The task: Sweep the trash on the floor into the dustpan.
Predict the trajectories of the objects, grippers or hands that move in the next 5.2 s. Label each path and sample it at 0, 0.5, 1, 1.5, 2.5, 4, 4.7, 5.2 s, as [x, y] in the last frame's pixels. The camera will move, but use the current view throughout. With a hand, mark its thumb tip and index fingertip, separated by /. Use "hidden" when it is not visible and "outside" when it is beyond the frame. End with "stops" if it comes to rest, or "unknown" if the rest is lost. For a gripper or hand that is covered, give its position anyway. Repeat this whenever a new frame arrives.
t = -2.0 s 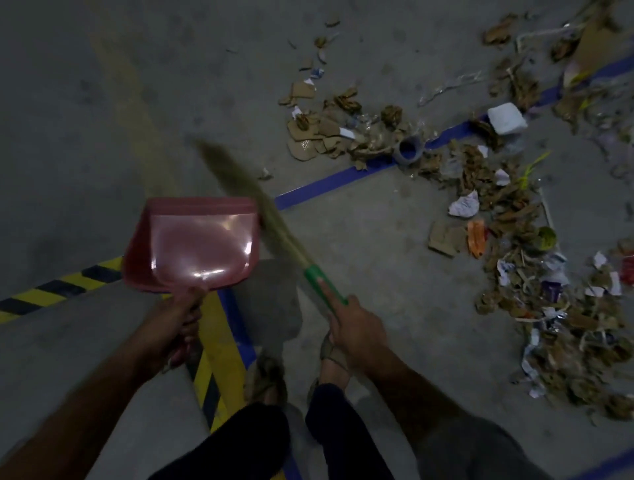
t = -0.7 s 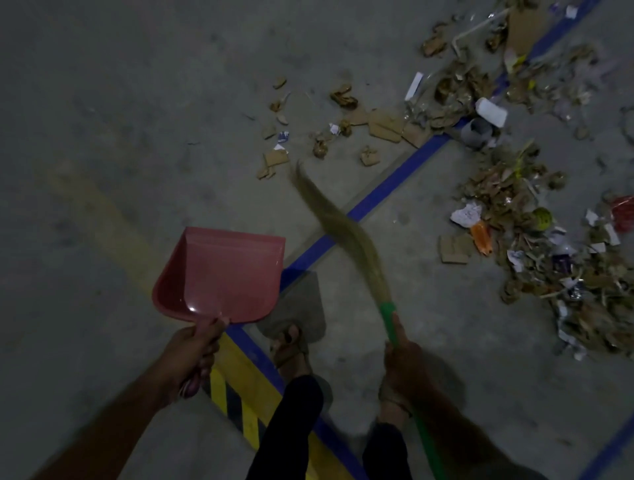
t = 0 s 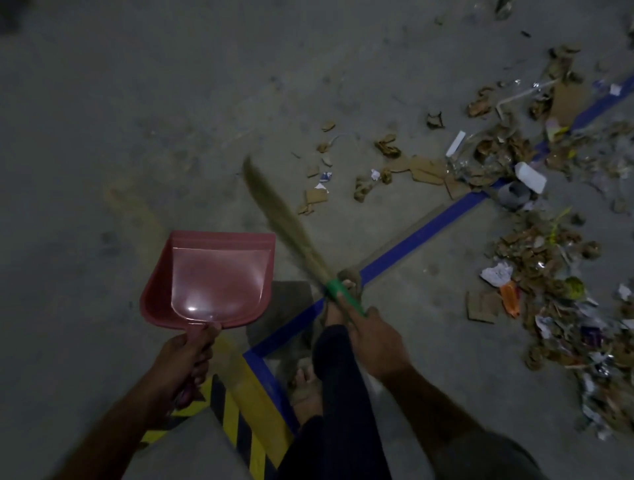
red plastic dustpan: [212, 280] [275, 207] [305, 152] [185, 122] [279, 17] outside outside outside
grass broom with green handle: [325, 277] [404, 246] [443, 235] [288, 207] [316, 119] [459, 117] [410, 31] outside
pile of cardboard, paper and plastic scraps: [535, 218] [521, 176] [538, 217] [538, 217] [538, 217] [552, 204] [566, 184] [566, 184]
left hand: [219, 326]/[202, 347] [273, 245]/[258, 259] [298, 190]/[283, 195] [174, 160]/[154, 161] [262, 50]/[245, 46] outside outside outside
right hand: [350, 320]/[349, 303] [404, 281]/[406, 269] [440, 290]/[447, 272] [302, 231]/[299, 218] [316, 147]/[320, 126] [431, 125]/[434, 141] [394, 36]/[397, 49] outside

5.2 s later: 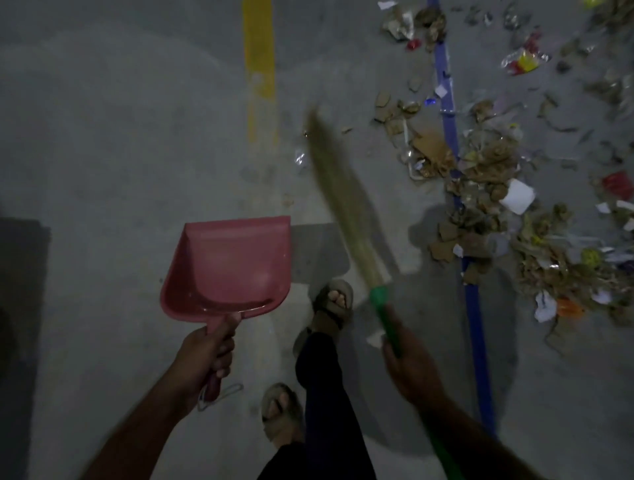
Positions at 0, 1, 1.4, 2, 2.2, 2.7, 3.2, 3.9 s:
red plastic dustpan: [231, 269] [323, 134] [284, 89] outside outside outside outside outside
grass broom with green handle: [373, 283] [477, 237] [368, 209] [345, 122] [304, 112] [447, 134] [478, 87] outside
pile of cardboard, paper and plastic scraps: [515, 208] [528, 208] [521, 203] [521, 203] [521, 203] [524, 200] [525, 271] [525, 271]
left hand: [240, 316]/[226, 336] [321, 173]/[307, 180] [269, 125]/[251, 125] [247, 39]/[227, 37] [239, 31]/[219, 28] [320, 27]/[304, 23] outside outside
right hand: [381, 340]/[384, 313] [460, 275]/[483, 255] [362, 240]/[380, 224] [331, 164]/[349, 141] [304, 140]/[311, 131] [427, 140]/[449, 144] [445, 111]/[477, 95] outside

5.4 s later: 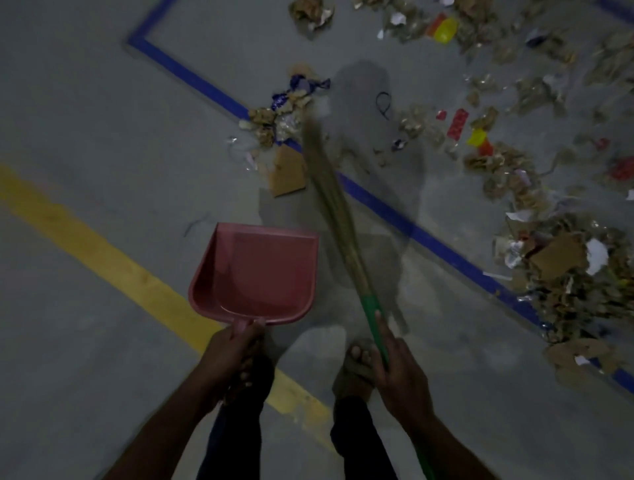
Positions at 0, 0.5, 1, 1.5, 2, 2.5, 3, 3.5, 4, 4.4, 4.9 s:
red plastic dustpan: [258, 274] [127, 218] [203, 173] [275, 125] [182, 75] [154, 62] [218, 35] [116, 38] [125, 30] outside outside
grass broom with green handle: [366, 291] [226, 230] [337, 217] [461, 213] [289, 145] [320, 153] [387, 134] [225, 75] [312, 115] [360, 107] [453, 153]
pile of cardboard, paper and plastic scraps: [560, 228] [560, 228] [482, 168] [544, 149] [503, 55] [465, 89] [486, 65] [437, 22] [437, 22] [437, 22] [527, 65]
left hand: [263, 323]/[248, 347] [141, 262]/[120, 281] [206, 211]/[183, 221] [273, 164]/[262, 171] [185, 123]/[163, 127] [148, 101]/[125, 104] [208, 75]/[189, 73] [118, 79]/[93, 83] [124, 69]/[98, 73] [200, 40]/[181, 38] [254, 27]/[242, 25]
right hand: [372, 350]/[381, 315] [247, 265]/[240, 233] [332, 246]/[348, 229] [437, 248]/[465, 230] [291, 193]/[301, 157] [308, 178]/[330, 166] [364, 171]/[391, 150] [235, 119]/[237, 80] [300, 137]/[318, 132] [336, 134]/[351, 144] [425, 170]/[449, 174]

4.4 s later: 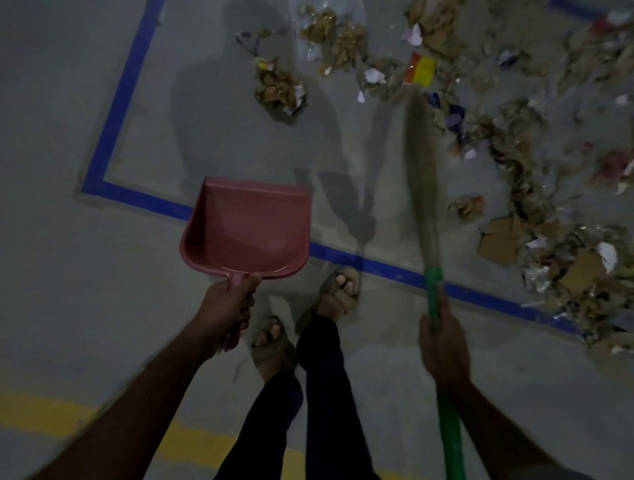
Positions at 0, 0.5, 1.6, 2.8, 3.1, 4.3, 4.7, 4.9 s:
red plastic dustpan: [250, 228] [308, 181] [324, 108] [219, 4] outside outside outside outside
grass broom with green handle: [432, 265] [522, 270] [498, 196] [377, 113] [460, 112] outside [420, 53] [482, 45]
pile of cardboard, paper and plastic scraps: [535, 183] [599, 173] [571, 106] [484, 24] [519, 23] outside outside outside
left hand: [260, 275]/[246, 293] [305, 228]/[297, 238] [327, 154]/[319, 165] [207, 43]/[189, 40] [248, 30]/[233, 24] outside outside outside
right hand: [425, 312]/[434, 306] [505, 299]/[524, 292] [487, 239]/[511, 213] [358, 140]/[373, 132] [432, 139]/[460, 135] [262, 23]/outside [403, 70]/[418, 70] [459, 60]/[476, 65]

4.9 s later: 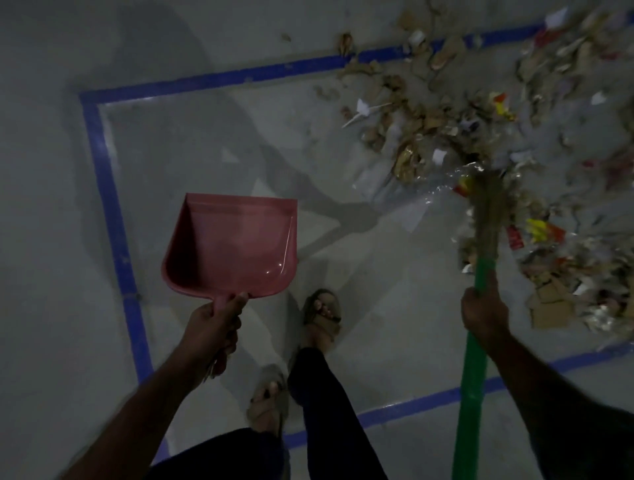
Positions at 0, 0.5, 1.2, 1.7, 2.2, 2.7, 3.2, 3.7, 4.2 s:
red plastic dustpan: [234, 245] [200, 217] [130, 188] [202, 122] [300, 119] [324, 63] [268, 37] outside outside
grass broom with green handle: [485, 259] [392, 276] [382, 221] [309, 235] [513, 229] [455, 183] [439, 153] [345, 103] [249, 38]
pile of cardboard, paper and plastic scraps: [515, 183] [494, 161] [467, 144] [506, 128] [548, 119] [600, 85] [557, 83] [513, 47] [513, 47]
left hand: [245, 296]/[233, 316] [206, 274]/[194, 295] [132, 245]/[109, 255] [194, 178]/[174, 183] [288, 166]/[275, 167] [309, 115]/[294, 112] [255, 85]/[236, 79] [157, 23]/[129, 13] outside
right hand: [473, 293]/[487, 277] [384, 334]/[404, 299] [373, 259]/[397, 235] [309, 277]/[321, 249] [493, 253]/[514, 252] [427, 228]/[461, 204] [423, 170]/[435, 180] [323, 152]/[350, 117] [253, 73]/[260, 48]

